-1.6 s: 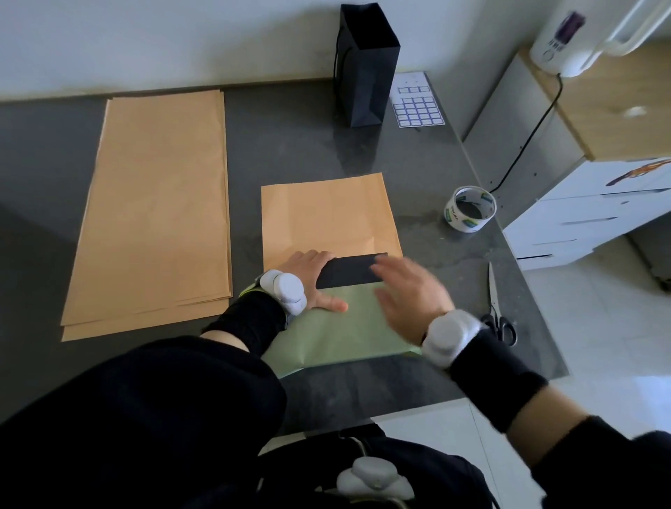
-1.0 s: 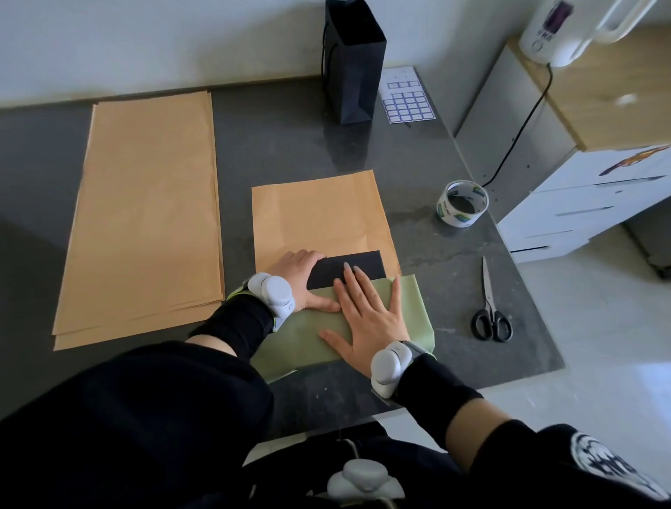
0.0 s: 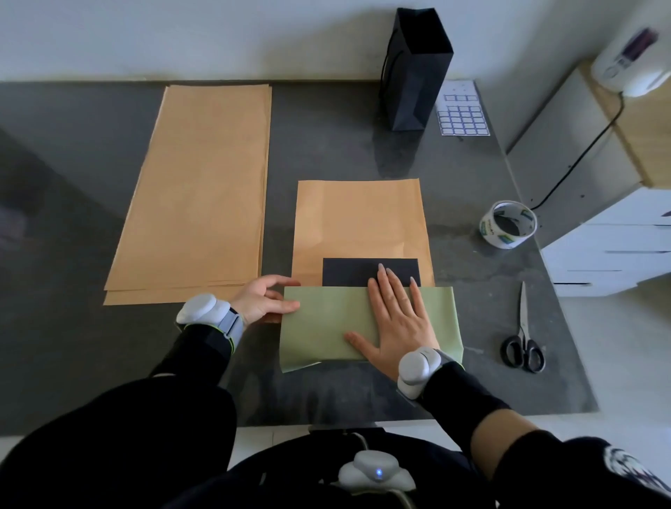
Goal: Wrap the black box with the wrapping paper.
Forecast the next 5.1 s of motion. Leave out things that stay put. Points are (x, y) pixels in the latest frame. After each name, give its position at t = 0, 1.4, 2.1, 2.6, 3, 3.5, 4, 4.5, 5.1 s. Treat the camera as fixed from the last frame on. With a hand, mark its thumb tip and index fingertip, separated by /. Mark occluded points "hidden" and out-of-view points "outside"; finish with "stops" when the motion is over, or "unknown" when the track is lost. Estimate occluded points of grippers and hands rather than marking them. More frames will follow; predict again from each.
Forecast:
green and tan wrapping paper: (362, 292) (364, 285) (369, 299) (377, 300) (370, 250) (377, 289) (368, 289) (366, 290) (367, 295)
black box: (369, 273) (377, 271) (381, 277) (382, 277) (382, 275) (372, 268) stops
left hand: (298, 307)/(300, 287) (366, 283)/(354, 259) (367, 283)/(354, 257) (368, 282)/(355, 258) (369, 283)/(356, 256) (360, 284)/(376, 272) (358, 307)/(378, 298) (375, 307)/(383, 314) (390, 379)/(380, 303)
right hand: (348, 322)/(378, 283) (349, 319)/(377, 278) (365, 189)/(354, 170) (366, 180)/(359, 180) (361, 158)/(366, 164) (366, 194)/(368, 199) (362, 201)/(366, 199) (364, 214)/(369, 209) (363, 226)/(366, 221)

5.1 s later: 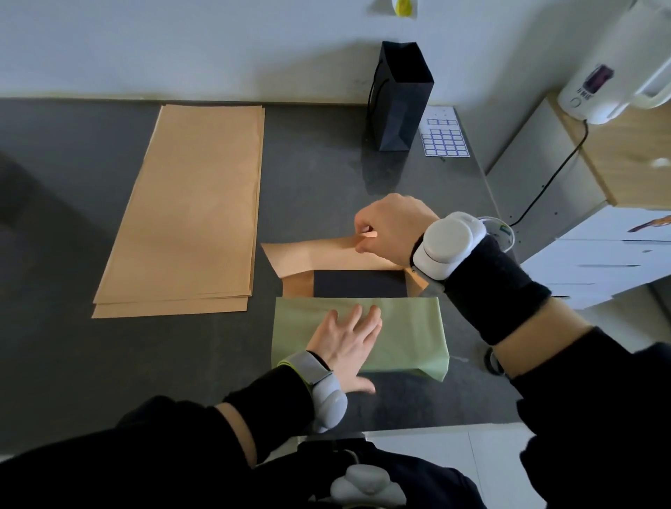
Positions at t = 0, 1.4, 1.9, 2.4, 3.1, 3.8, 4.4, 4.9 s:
green and tan wrapping paper: (356, 304) (358, 318) (358, 318) (359, 322) (360, 321) stops
left hand: (380, 387)/(369, 313) (370, 371)/(361, 332) (346, 378)/(315, 317) (277, 329)/(286, 339) (343, 363)/(334, 311) (361, 359)/(359, 322) (360, 359)/(357, 324) (366, 363)/(367, 316)
right hand: (353, 238)/(356, 234) (373, 349)/(366, 354) (373, 362)/(356, 338) (373, 359)/(356, 338) (368, 358)/(356, 339) (408, 356)/(415, 340) (419, 339)/(432, 344) (420, 335)/(433, 335)

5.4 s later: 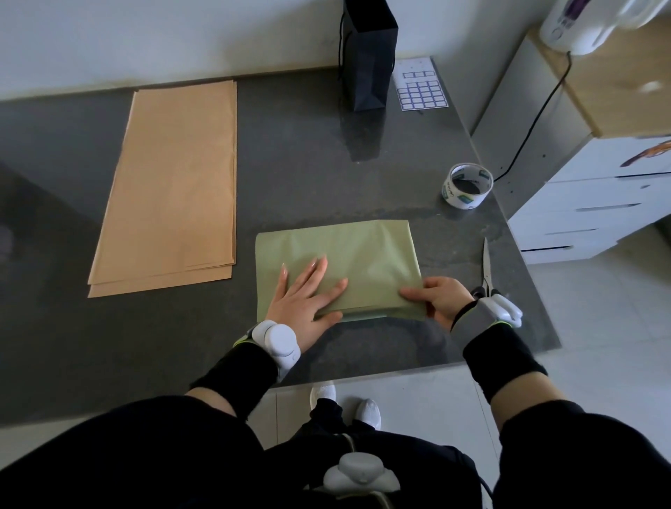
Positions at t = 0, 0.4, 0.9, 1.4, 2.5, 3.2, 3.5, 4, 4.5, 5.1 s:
piece of clear tape: hidden hidden hidden hidden hidden (471, 390) (448, 349) (356, 319) (349, 310) (350, 305)
left hand: (342, 313)/(346, 272) (339, 310)/(342, 283) (341, 316)/(344, 284) (338, 313)/(338, 291) (337, 310)/(341, 282) (337, 308)/(342, 282) (338, 309)/(342, 282) (335, 317)/(337, 287) (338, 311)/(343, 287) (339, 309)/(343, 284)
right hand: (398, 295)/(401, 292) (404, 283)/(413, 284) (457, 356)/(453, 366) (527, 405)/(522, 399) (525, 360)/(522, 368) (465, 394)/(472, 396) (449, 352)/(453, 356) (357, 325)/(372, 316) (350, 314)/(379, 315) (350, 309)/(379, 310)

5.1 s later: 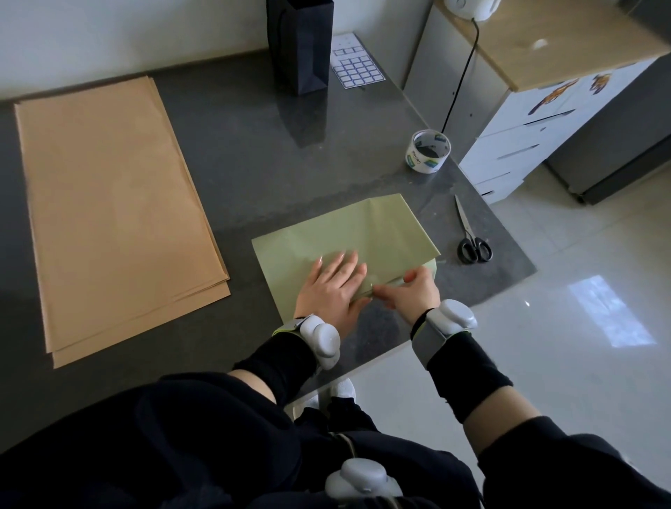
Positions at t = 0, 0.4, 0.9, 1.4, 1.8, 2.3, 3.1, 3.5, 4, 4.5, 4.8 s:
left hand: (366, 291)/(357, 267) (365, 293)/(357, 269) (365, 292)/(359, 262) (364, 292)/(359, 271) (365, 294)/(355, 268) (364, 293)/(360, 273) (362, 293)/(371, 270) (372, 298)/(363, 256) (422, 280)/(392, 218) (425, 289)/(405, 225) (432, 250)/(382, 213)
right hand: (373, 288)/(404, 280) (371, 277)/(400, 280) (388, 269)/(401, 287) (373, 291)/(380, 303) (373, 283)/(381, 303) (373, 289)/(382, 308) (377, 294)/(395, 313) (397, 299)/(405, 309) (454, 249)/(446, 257) (404, 255)/(409, 254) (394, 211)/(394, 214)

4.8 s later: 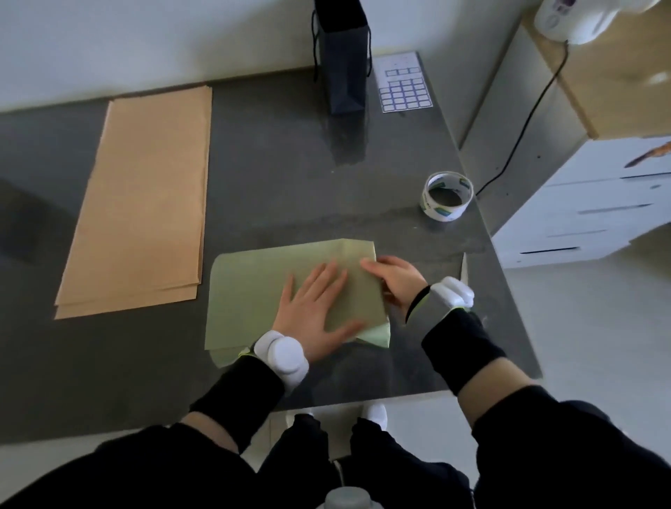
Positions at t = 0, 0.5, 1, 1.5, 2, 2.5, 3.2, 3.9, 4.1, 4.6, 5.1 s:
left hand: (365, 320)/(342, 261) (352, 271)/(338, 238) (348, 269)/(328, 229) (321, 272)/(315, 233) (323, 273)/(321, 236) (322, 275)/(319, 246) (349, 258)/(352, 238) (346, 257)/(344, 244) (346, 254)/(336, 241) (298, 271)/(298, 248) (293, 271)/(271, 265)
right hand: (358, 262)/(359, 265) (354, 244)/(351, 241) (352, 242)/(353, 244) (343, 250)/(349, 261) (333, 244)/(336, 257) (348, 245)/(345, 250) (353, 250)/(341, 251) (361, 245)/(347, 249) (364, 242)/(359, 255) (425, 262)/(426, 288) (329, 331)/(332, 339)

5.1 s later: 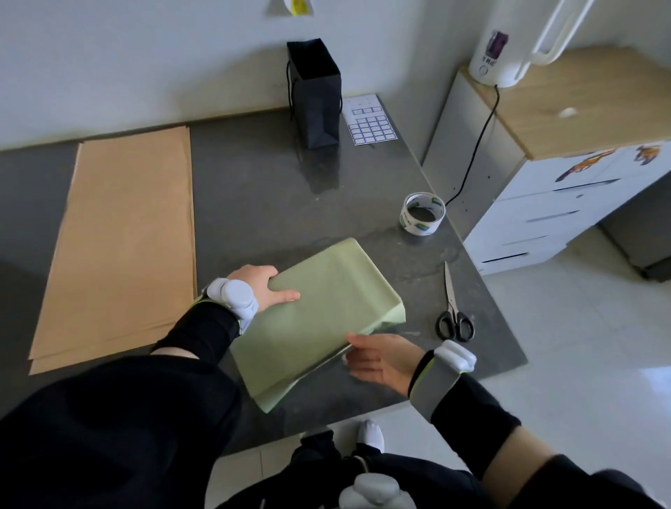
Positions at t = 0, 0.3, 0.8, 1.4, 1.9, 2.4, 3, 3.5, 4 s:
green and tan wrapping paper: (312, 317) (317, 297) (314, 307) (317, 306) (316, 302) (313, 301) (312, 294) (314, 296) (314, 308)
left hand: (299, 291)/(275, 287) (286, 293)/(254, 312) (290, 320)/(274, 312) (298, 342)/(272, 310) (303, 346)/(275, 305) (290, 330)/(272, 302) (280, 314)/(275, 292) (273, 319)/(261, 289) (276, 360)/(259, 312)
right hand: (342, 342)/(346, 349) (348, 299)/(345, 284) (347, 317)/(349, 298) (358, 326)/(356, 306) (355, 338)/(358, 316) (350, 321)/(356, 314) (348, 298)/(363, 311) (350, 302)/(367, 314) (352, 347)/(368, 337)

